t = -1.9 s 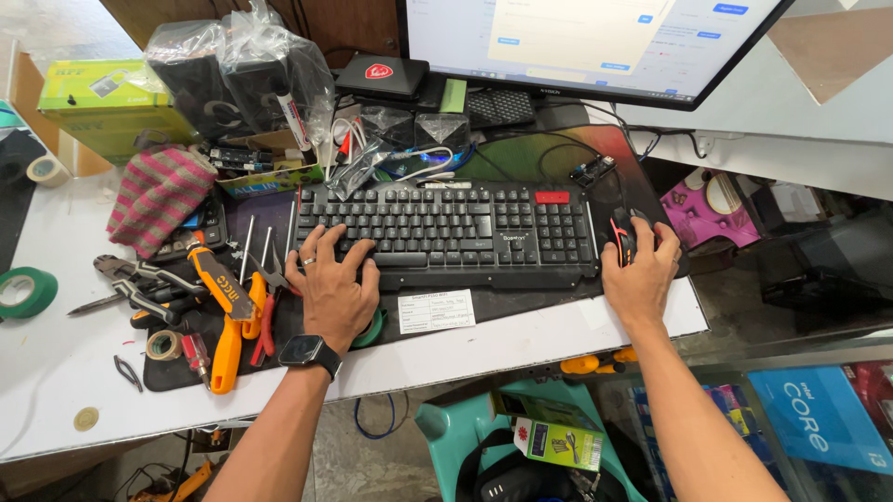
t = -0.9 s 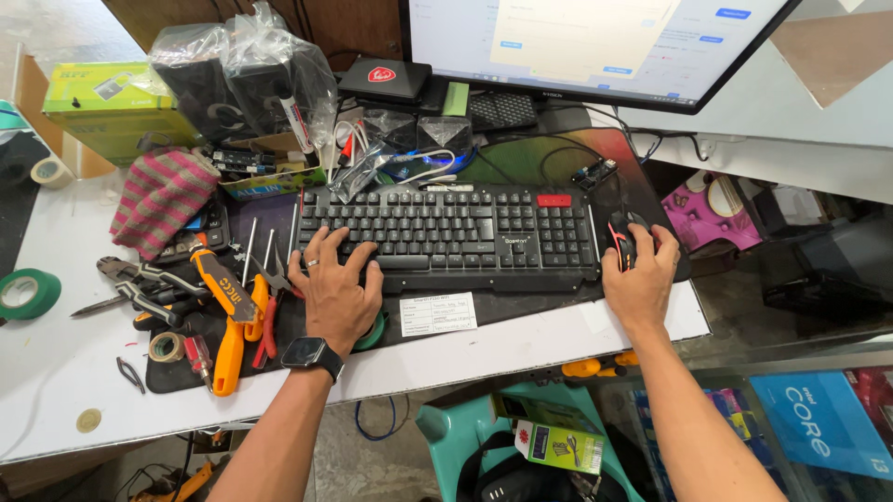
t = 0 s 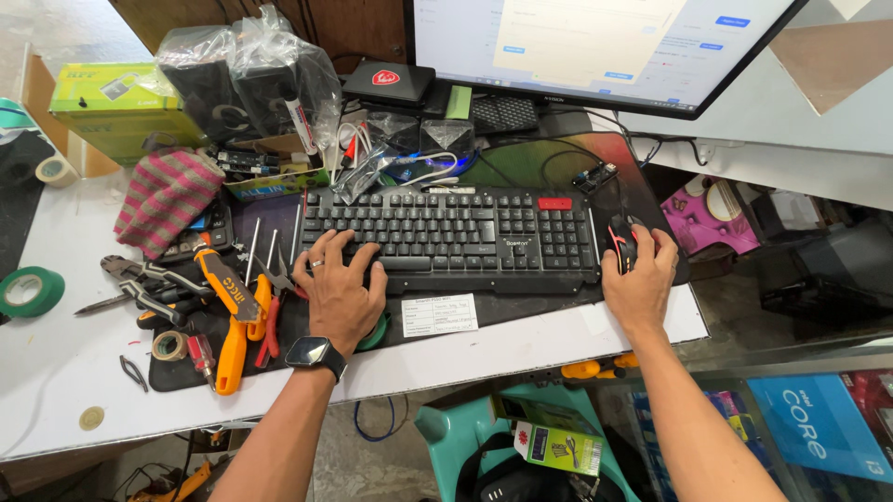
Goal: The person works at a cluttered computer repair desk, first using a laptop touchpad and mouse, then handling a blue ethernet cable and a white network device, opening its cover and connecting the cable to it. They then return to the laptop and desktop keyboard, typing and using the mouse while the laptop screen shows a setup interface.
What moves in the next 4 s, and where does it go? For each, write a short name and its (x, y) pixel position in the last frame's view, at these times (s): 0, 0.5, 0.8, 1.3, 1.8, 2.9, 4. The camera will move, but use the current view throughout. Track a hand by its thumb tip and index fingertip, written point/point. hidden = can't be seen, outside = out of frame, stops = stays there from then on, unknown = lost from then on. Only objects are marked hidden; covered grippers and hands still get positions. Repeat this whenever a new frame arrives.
left hand: (378, 267)/(375, 249) (378, 267)/(374, 249) (377, 267)/(374, 251) (376, 267)/(375, 250) (375, 268)/(375, 251) (378, 264)/(361, 235) (379, 265)/(357, 237)

